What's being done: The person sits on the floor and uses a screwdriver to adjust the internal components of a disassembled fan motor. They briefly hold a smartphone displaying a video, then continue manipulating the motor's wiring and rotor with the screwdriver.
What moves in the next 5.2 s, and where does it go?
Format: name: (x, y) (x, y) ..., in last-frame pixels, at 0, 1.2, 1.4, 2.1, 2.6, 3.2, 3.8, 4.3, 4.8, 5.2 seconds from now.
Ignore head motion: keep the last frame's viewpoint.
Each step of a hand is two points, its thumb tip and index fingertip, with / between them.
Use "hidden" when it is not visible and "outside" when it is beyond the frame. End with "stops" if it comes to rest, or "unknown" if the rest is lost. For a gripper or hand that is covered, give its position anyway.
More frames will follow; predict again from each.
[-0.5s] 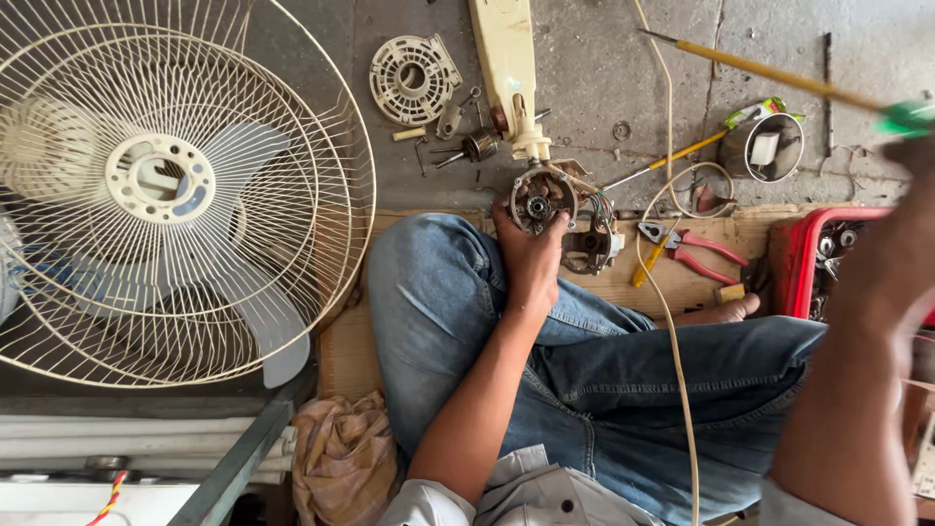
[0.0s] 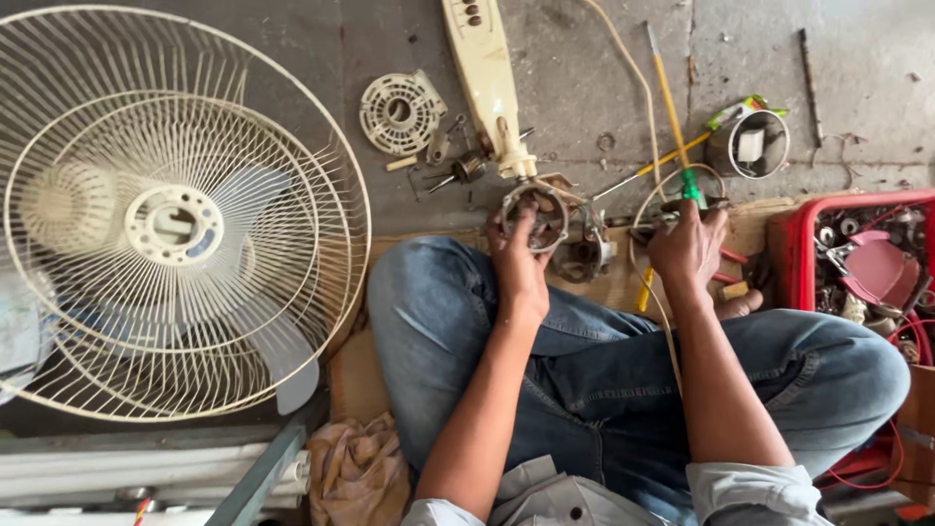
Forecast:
long screwdriver with green handle and yellow shaft: (675, 124) (627, 92) stops
small yellow-handled screwdriver: (646, 285) (546, 210) (539, 203) (518, 195) (510, 203) (507, 201) (506, 202) (511, 199) stops
round metal motor housing: (533, 218) (527, 206) (524, 204) (524, 203) (529, 199) (527, 195) stops
left hand: (528, 213)/(510, 202) (538, 208)/(516, 188) (536, 205)/(515, 186) (538, 213)/(518, 200) (539, 200)/(520, 188) (535, 195)/(518, 187) stops
right hand: (659, 226)/(683, 205) (560, 232)/(561, 208) (551, 222)/(551, 205) (534, 213)/(531, 206) (540, 219)/(537, 202) (534, 212)/(534, 201) (528, 212)/(534, 204) (535, 207)/(544, 198) stops

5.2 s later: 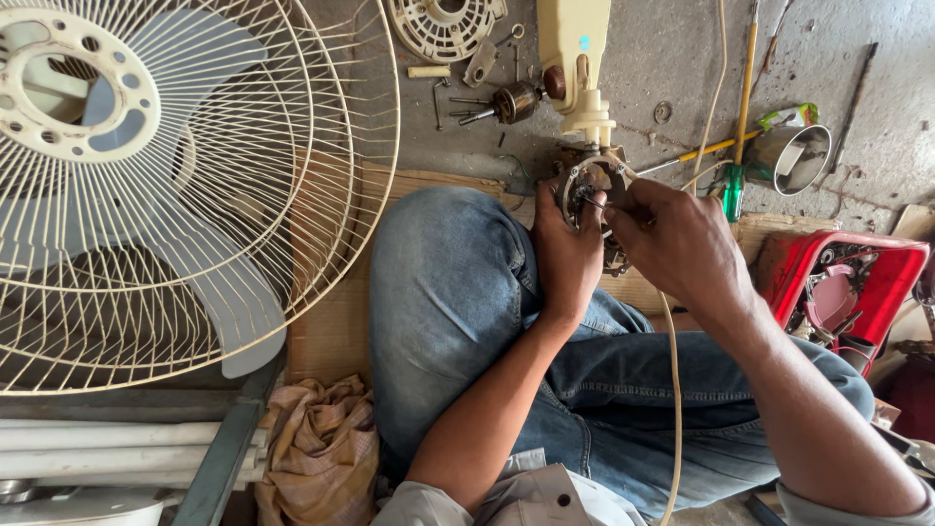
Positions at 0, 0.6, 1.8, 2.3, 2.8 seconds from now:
small yellow-handled screwdriver: (628, 215) hidden (629, 240) stops
right hand: (615, 215)/(620, 207) (599, 205)/(613, 207) (620, 249)/(627, 225) stops

